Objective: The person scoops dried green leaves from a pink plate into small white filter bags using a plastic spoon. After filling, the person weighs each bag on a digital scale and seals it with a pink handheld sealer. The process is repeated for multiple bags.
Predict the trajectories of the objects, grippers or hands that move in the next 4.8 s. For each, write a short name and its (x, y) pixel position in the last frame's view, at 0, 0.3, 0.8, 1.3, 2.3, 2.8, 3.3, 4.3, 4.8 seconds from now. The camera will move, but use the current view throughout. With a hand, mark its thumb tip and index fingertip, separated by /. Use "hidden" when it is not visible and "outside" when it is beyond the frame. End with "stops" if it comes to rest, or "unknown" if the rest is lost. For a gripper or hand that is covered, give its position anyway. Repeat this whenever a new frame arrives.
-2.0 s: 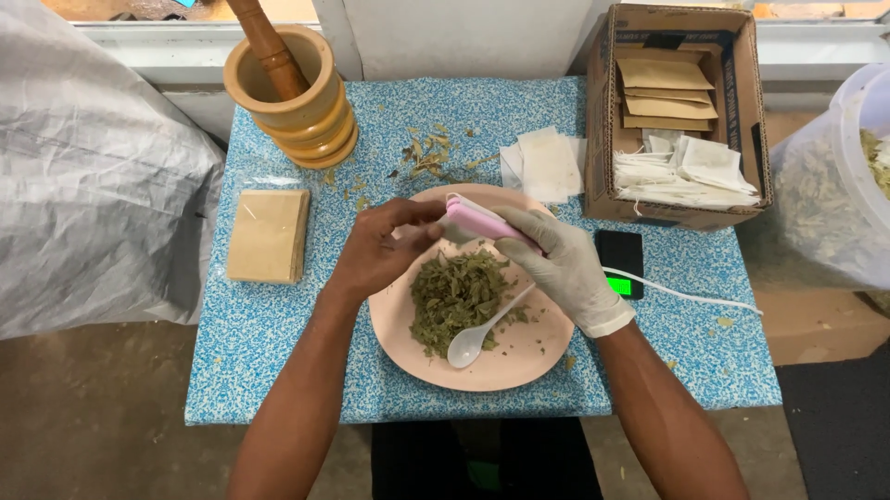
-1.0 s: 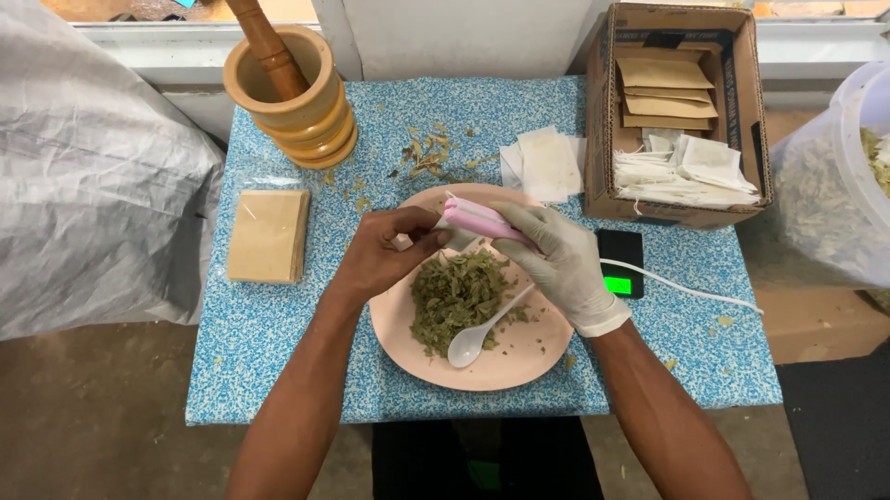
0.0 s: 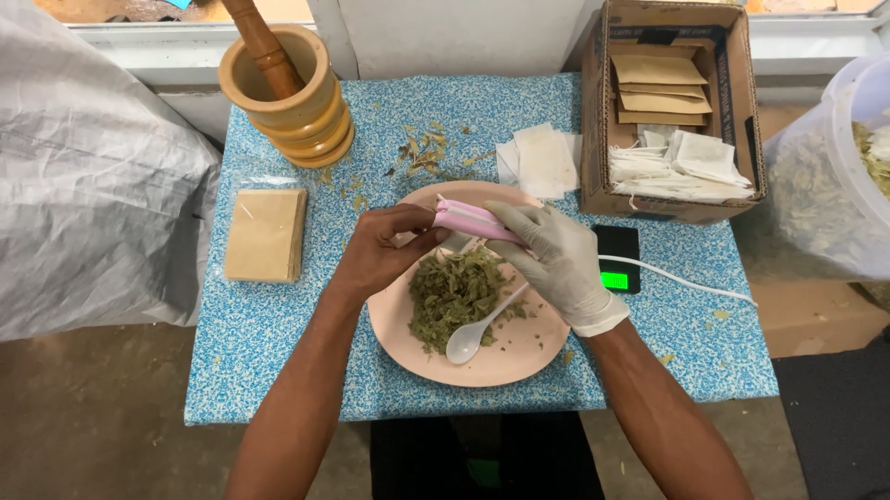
pink handheld sealer: (498, 228) (513, 243) (706, 273) (707, 294) stops
white filter bag: (455, 239) (450, 227) (447, 221) (445, 222) (453, 254) (464, 250) (576, 166) hidden hidden
left hand: (443, 229)/(452, 221) (440, 227)/(449, 216) (430, 228)/(435, 224) (427, 227)/(431, 231) (450, 254)/(448, 256) (451, 252)/(459, 240) (441, 235)/(452, 225) (434, 219)/(440, 218) (395, 214)/(405, 188)
right hand: (491, 240)/(491, 198) (512, 263)/(514, 208) (686, 286)/(713, 236) (681, 295)/(705, 275) (445, 238)/(422, 205) (469, 248)/(454, 226) (617, 158)/(611, 142) (699, 148)/(677, 127) (559, 186)/(549, 183)

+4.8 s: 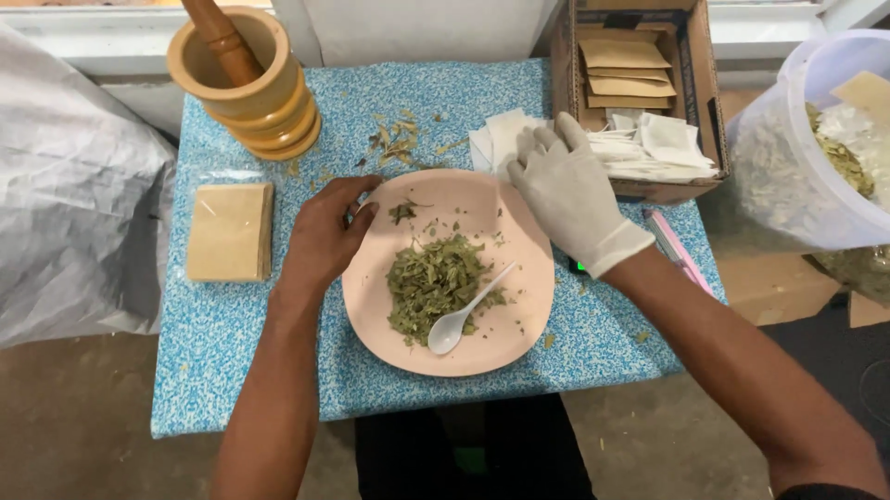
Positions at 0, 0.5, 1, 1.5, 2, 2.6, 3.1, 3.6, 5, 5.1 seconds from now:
white filter bag: hidden (510, 143) (503, 149) (409, 223) (417, 232) (420, 233) (418, 222) (394, 212) (400, 218) (401, 218)
white plastic spoon: (462, 314) (462, 314) (462, 314) (462, 314) (462, 314) (462, 314) (462, 314) (462, 314) (490, 257) (486, 259)
left hand: (369, 205)/(378, 177) (360, 212)/(374, 182) (372, 192)/(372, 172) (426, 240)/(427, 206) (409, 222)/(420, 218) (416, 222)/(423, 211) (439, 253)/(418, 196) (414, 224)/(410, 177) (429, 231)/(416, 185) (431, 234)/(419, 188)
right hand: (534, 171)/(524, 168) (528, 157)/(518, 156) (516, 132)/(518, 131) (422, 225)/(411, 168) (453, 215)/(443, 197) (439, 232)/(443, 206) (436, 217)/(435, 208) (444, 224)/(439, 209) (526, 242)/(525, 249) (514, 250)/(515, 249)

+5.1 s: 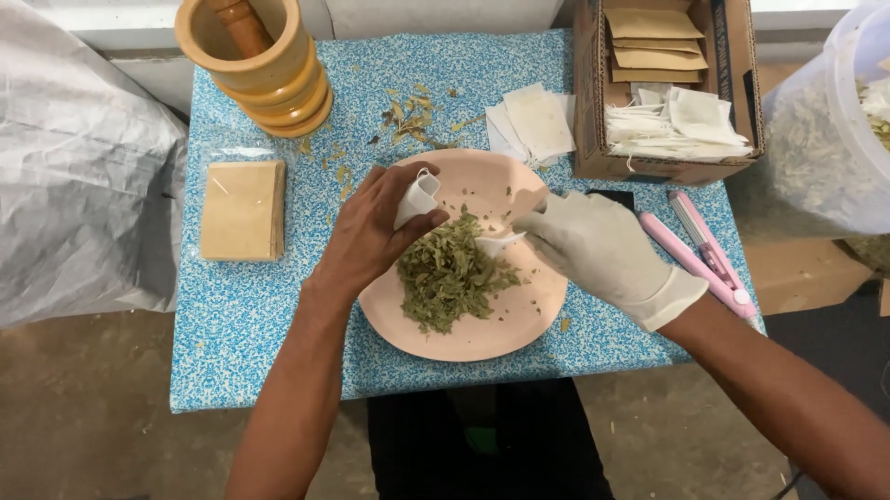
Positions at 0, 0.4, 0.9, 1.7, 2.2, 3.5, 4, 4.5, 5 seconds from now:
white filter bag: (416, 199) (426, 205) (446, 223) (445, 217) (423, 199) (418, 204) (429, 217) (441, 228) (419, 207)
white plastic spoon: (502, 242) (512, 228) (508, 205) (457, 206) (494, 154) (501, 225) (522, 213) (476, 207) (494, 195)
left hand: (447, 215)/(434, 167) (450, 222)/(442, 177) (468, 248)/(460, 193) (469, 242)/(448, 197) (457, 217)/(437, 196) (455, 224)/(429, 182) (460, 247)/(440, 193) (467, 257)/(452, 205) (452, 227)/(426, 194)
right hand: (531, 233)/(532, 232) (554, 213)/(543, 216) (561, 189)/(547, 176) (527, 149)/(529, 205) (567, 131)/(565, 147) (549, 214)/(539, 207) (580, 195)/(558, 186) (526, 156)/(515, 177) (579, 153)/(584, 190)

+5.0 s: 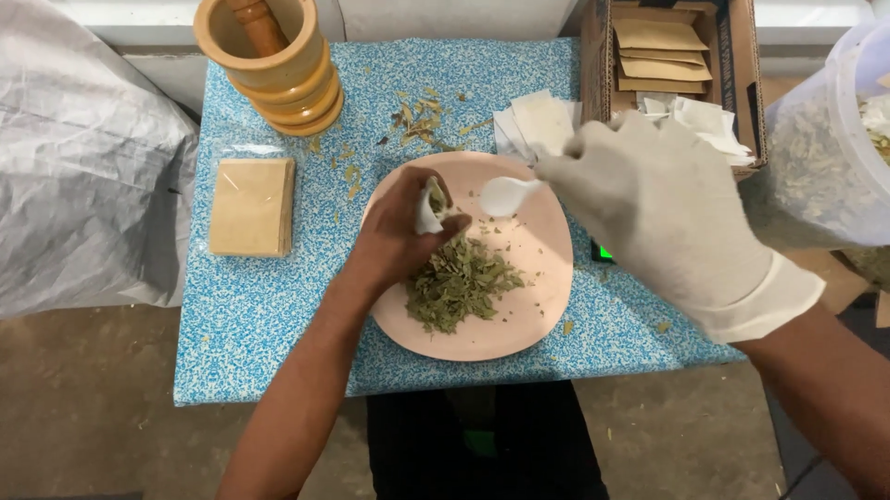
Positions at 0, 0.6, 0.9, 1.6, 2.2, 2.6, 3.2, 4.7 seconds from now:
white filter bag: (431, 206) (422, 194) (426, 199) (436, 211) (435, 216) (440, 217) (442, 226) (447, 232)
white plastic spoon: (513, 193) (506, 261) (515, 247) (529, 222) (526, 225) (535, 204) (481, 195) (483, 220)
left hand: (463, 226)/(438, 193) (464, 211)/(442, 184) (468, 220)/(445, 191) (472, 227)/(454, 206) (469, 221)/(457, 212) (473, 230)/(461, 214) (485, 244)/(477, 231) (480, 244)/(468, 224)
right hand: (593, 155)/(598, 191) (536, 251)/(533, 249) (551, 243)/(540, 236) (565, 229)/(557, 212) (561, 233)/(554, 215) (576, 212)/(569, 196) (527, 197)/(516, 179) (511, 209)/(503, 224)

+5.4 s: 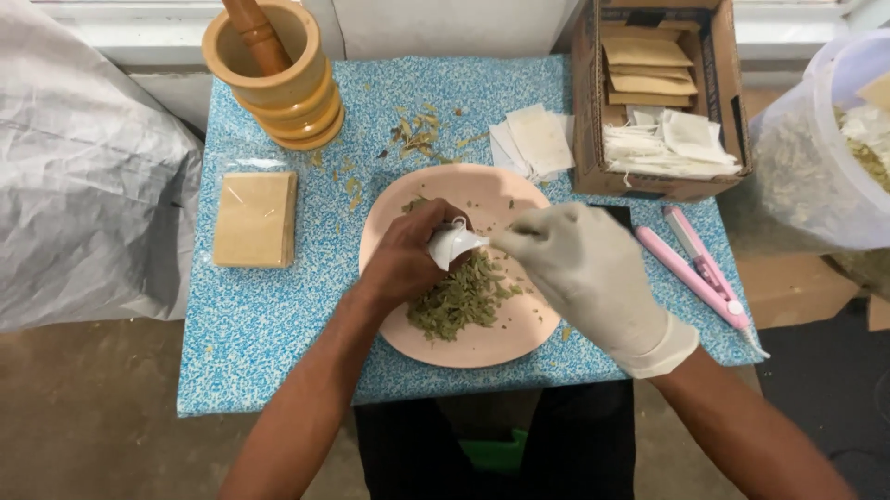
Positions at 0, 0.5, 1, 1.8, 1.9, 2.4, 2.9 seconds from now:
white filter bag: (445, 247) (426, 220) (426, 220) (479, 200) (484, 201) (482, 215) (498, 214)
white plastic spoon: (470, 240) (523, 257) (487, 281) (497, 285) stops
left hand: (469, 255)/(463, 230) (450, 214)/(436, 203) (451, 212)/(435, 199) (447, 217)/(454, 173) (439, 209)/(447, 166) (451, 214)/(464, 188) (432, 201)/(448, 176)
right hand: (502, 238)/(508, 254) (568, 254)/(560, 249) (508, 293)/(512, 281) (513, 190)/(505, 177) (518, 193)/(511, 179) (501, 224)/(500, 212) (502, 220)/(509, 200)

